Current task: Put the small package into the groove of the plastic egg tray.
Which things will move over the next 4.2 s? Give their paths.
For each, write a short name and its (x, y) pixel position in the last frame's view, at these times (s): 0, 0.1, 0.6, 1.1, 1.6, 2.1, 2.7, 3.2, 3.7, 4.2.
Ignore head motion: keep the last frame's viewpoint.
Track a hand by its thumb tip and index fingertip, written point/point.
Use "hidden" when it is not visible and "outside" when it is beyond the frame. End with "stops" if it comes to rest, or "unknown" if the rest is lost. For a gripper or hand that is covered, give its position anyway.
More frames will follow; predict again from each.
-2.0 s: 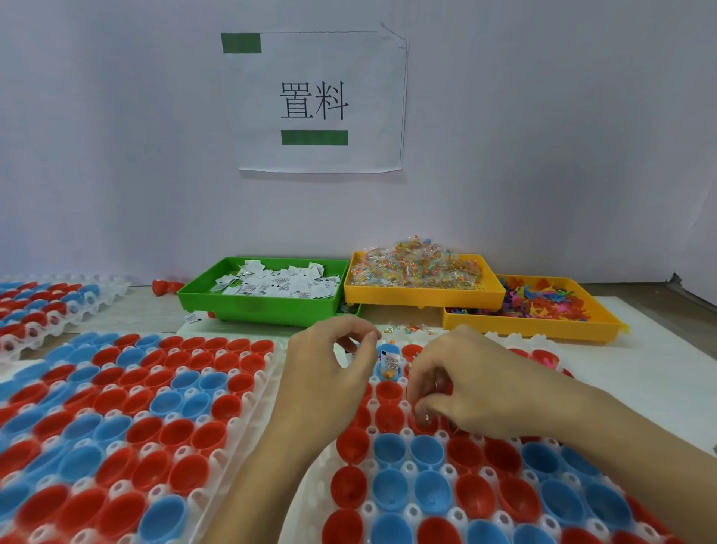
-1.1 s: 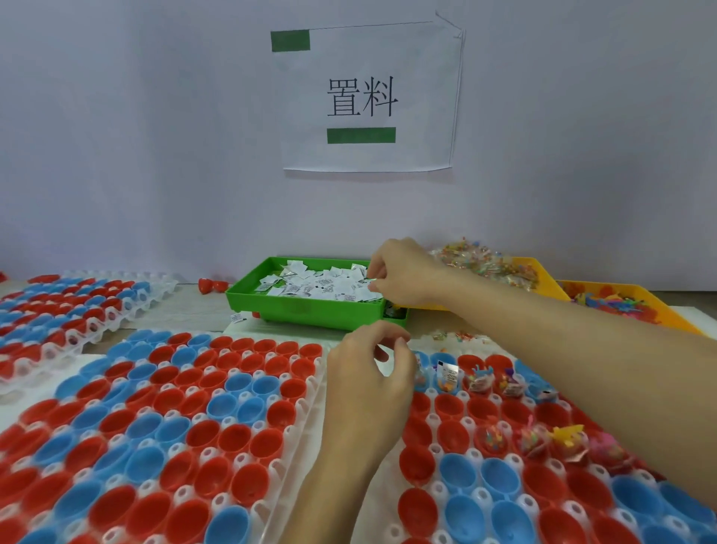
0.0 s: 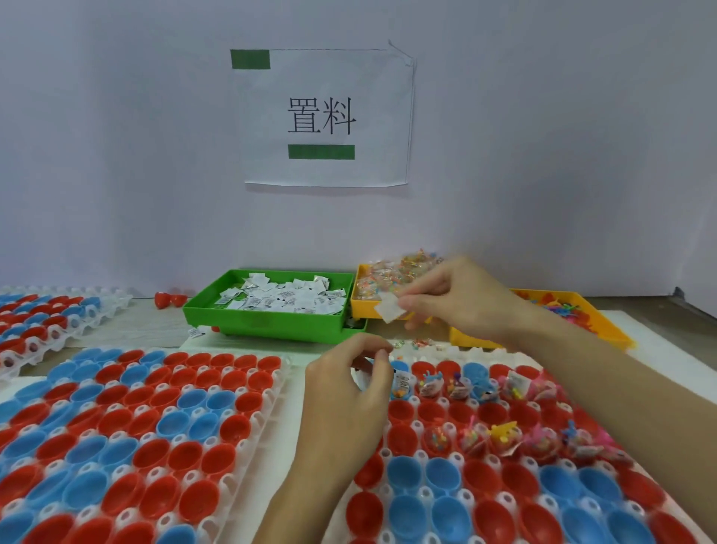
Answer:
small white printed packet: (389, 307) (419, 332) (459, 353) (500, 335) (485, 353) (441, 378) (455, 382) (449, 413) (446, 425) hidden
left hand: (381, 352)/(400, 354) (402, 352)/(416, 351) (435, 368)/(441, 377) (315, 272)/(311, 273) (474, 347)/(463, 341) (455, 383)/(438, 397) (439, 411)/(442, 416) (443, 431)/(448, 426) (447, 432)/(446, 426) (449, 421)/(449, 418)
right hand: (397, 301)/(391, 302) (428, 324)/(418, 326) (474, 349)/(463, 359) (519, 337)/(494, 339) (501, 351)/(477, 355) (453, 378)/(447, 386) (464, 371)/(453, 365) (450, 395)/(432, 396) (445, 398)/(428, 411) (437, 408)/(427, 417)

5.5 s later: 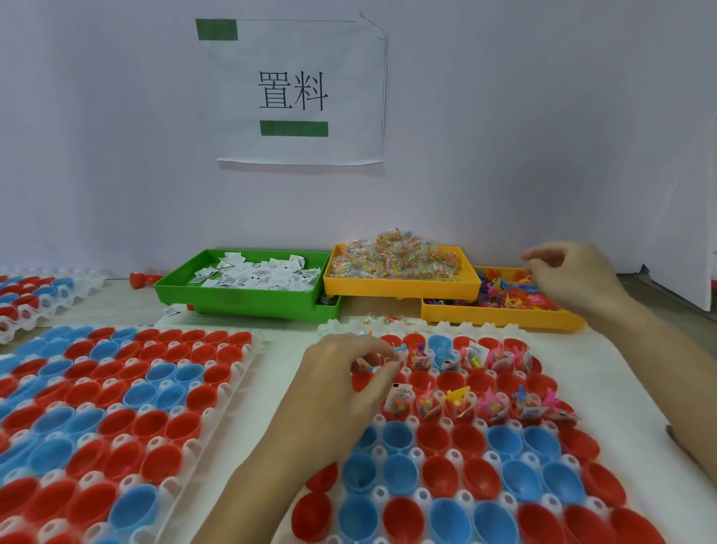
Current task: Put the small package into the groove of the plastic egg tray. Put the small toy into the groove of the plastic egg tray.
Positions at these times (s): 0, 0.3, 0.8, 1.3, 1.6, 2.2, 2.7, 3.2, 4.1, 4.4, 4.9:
small pink plastic toy: hidden hidden hidden hidden (527, 280) (391, 321) (372, 342) (370, 370) (362, 401) stops
left hand: (399, 357)/(404, 351) (329, 323)/(343, 325) (329, 323)/(344, 326) (332, 324)/(348, 329) (335, 326)/(350, 331) (362, 329)/(367, 330) (372, 349)/(376, 349) (337, 327)/(354, 340) (339, 351)/(364, 354) (350, 361)/(364, 371) (350, 367)/(377, 367)
right hand: (531, 262)/(518, 257) (507, 301)/(515, 295) (511, 288)/(515, 287) (519, 283)/(520, 282) (526, 275)/(524, 277) (394, 317)/(382, 308) (377, 334)/(373, 337) (368, 354)/(368, 355) (349, 379)/(346, 382) (363, 351)/(355, 351) (419, 261)/(412, 263)

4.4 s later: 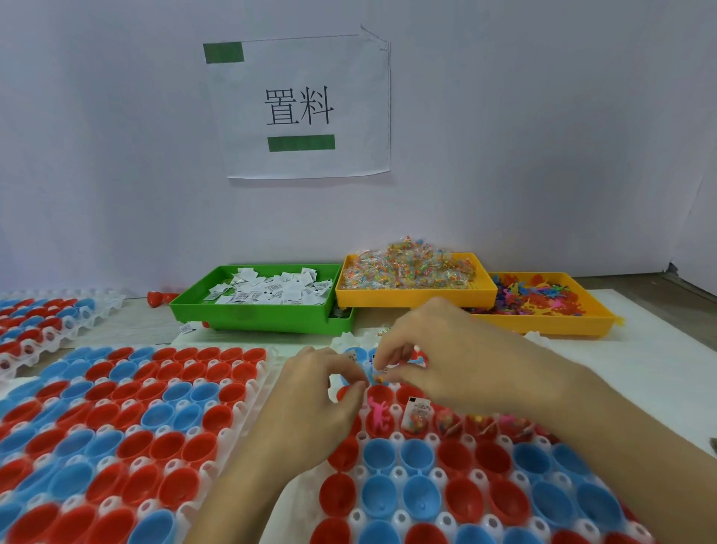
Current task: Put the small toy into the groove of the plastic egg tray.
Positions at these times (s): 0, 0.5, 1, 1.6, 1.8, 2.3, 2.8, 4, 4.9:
clear bag of colorful candy: hidden hidden hidden (409, 351) (395, 375) (377, 401) (378, 420) stops
left hand: (365, 376)/(379, 386) (366, 382)/(393, 382) (347, 361)/(374, 347) (350, 355)/(371, 358) (350, 365)/(365, 368) (360, 392)/(384, 398) (369, 398)/(386, 392) (388, 417)/(387, 397) (379, 381)/(379, 368)
right hand: (378, 366)/(370, 366) (432, 270)/(424, 272) (415, 276)/(417, 282) (395, 333)/(392, 334) (396, 368)/(386, 366) (366, 391)/(356, 391) (373, 396)/(363, 410) (378, 387)/(362, 408) (329, 283)/(319, 279)

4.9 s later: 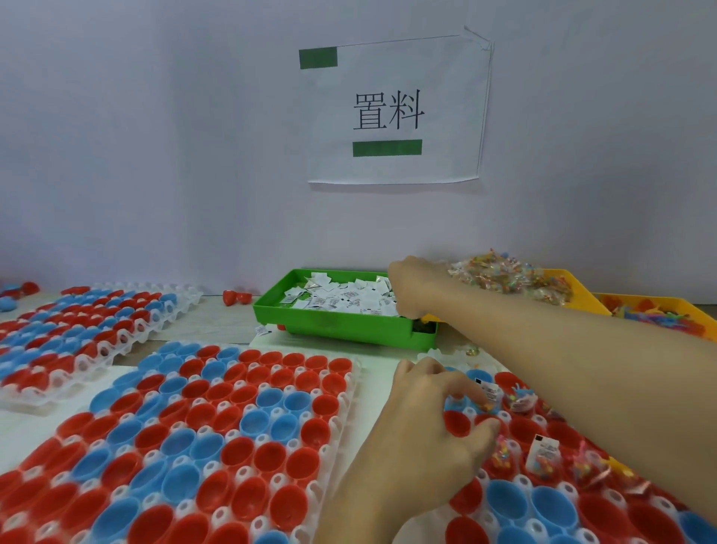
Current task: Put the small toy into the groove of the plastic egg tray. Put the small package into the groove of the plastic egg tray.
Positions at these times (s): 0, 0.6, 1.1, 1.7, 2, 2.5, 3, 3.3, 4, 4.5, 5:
small white printed packet: hidden (482, 310) (524, 406) (497, 456) stops
left hand: (506, 415)/(503, 399) (509, 419)/(513, 406) (479, 412)/(506, 413) (458, 400)/(485, 397) (458, 398)/(486, 394) (463, 397)/(488, 395) (454, 386)/(478, 392) (444, 383)/(475, 393) (421, 381)/(446, 385) (453, 424)/(444, 424) (447, 425)/(440, 426)
right hand: (412, 294)/(404, 290) (484, 297)/(474, 299) (526, 392)/(513, 380) (502, 444)/(491, 449) (494, 441)/(482, 448) (502, 423)/(485, 421) (688, 316)/(675, 311) (635, 343)/(643, 341) (581, 312)/(568, 299) (463, 411)/(456, 413) (450, 425)/(450, 426)

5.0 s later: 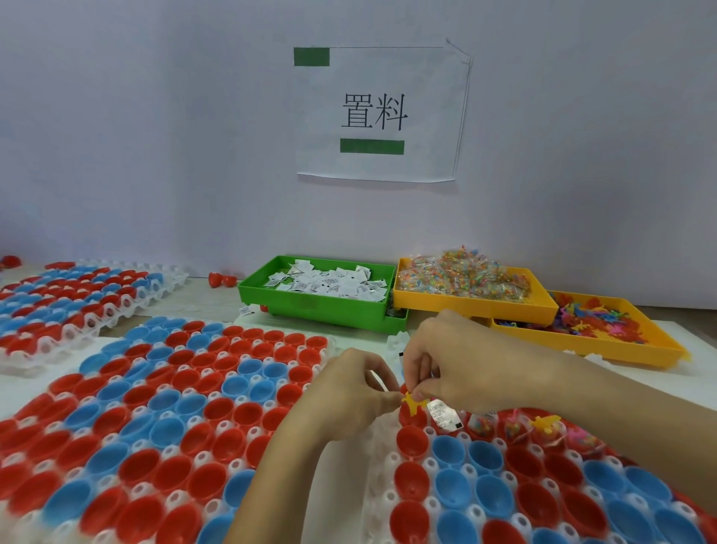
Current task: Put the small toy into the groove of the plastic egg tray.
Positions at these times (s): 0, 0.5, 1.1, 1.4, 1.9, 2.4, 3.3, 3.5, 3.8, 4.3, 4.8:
clear bag of colorful candy: hidden hidden hidden hidden (481, 270) (416, 340) (418, 409) stops
left hand: (406, 392)/(400, 393) (382, 377)/(400, 382) (419, 393)/(430, 394) (421, 395)/(428, 402) (390, 349)/(409, 348) (423, 341)/(418, 335) (376, 334)/(400, 333) (375, 334)/(399, 333) (377, 337)/(403, 338) (375, 349)/(397, 345) (356, 367)/(382, 354)
right hand: (408, 390)/(407, 392) (404, 399)/(404, 393) (487, 291)/(491, 294) (473, 289)/(484, 293) (473, 259)/(476, 258) (421, 334)/(419, 325) (411, 398)/(405, 398) (411, 400)/(399, 404) (411, 405)/(402, 412) (395, 346)/(393, 351) (370, 297)/(369, 291)

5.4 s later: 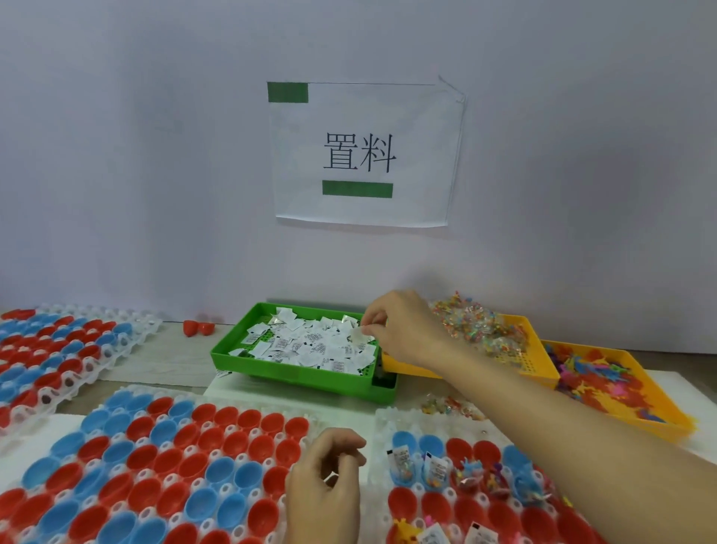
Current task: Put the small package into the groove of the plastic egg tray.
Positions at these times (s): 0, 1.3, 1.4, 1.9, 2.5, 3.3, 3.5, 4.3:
small white printed packet: (361, 335) (404, 529) (409, 526) (407, 524) (405, 521) (416, 539) (421, 514) (411, 529)
left hand: (341, 462)/(369, 455) outside/(417, 530) (436, 543)/(423, 530) (428, 530)/(419, 520) (424, 537)/(416, 522) (423, 527)/(427, 525) (442, 531)/(434, 502) (402, 511)/(428, 479)
right hand: (363, 325)/(363, 330) (588, 408)/(546, 390) (590, 407)/(545, 389) (612, 398)/(545, 379) (628, 407)/(551, 382) (554, 428)/(516, 408) (575, 420)/(533, 399) (588, 417)/(541, 395)

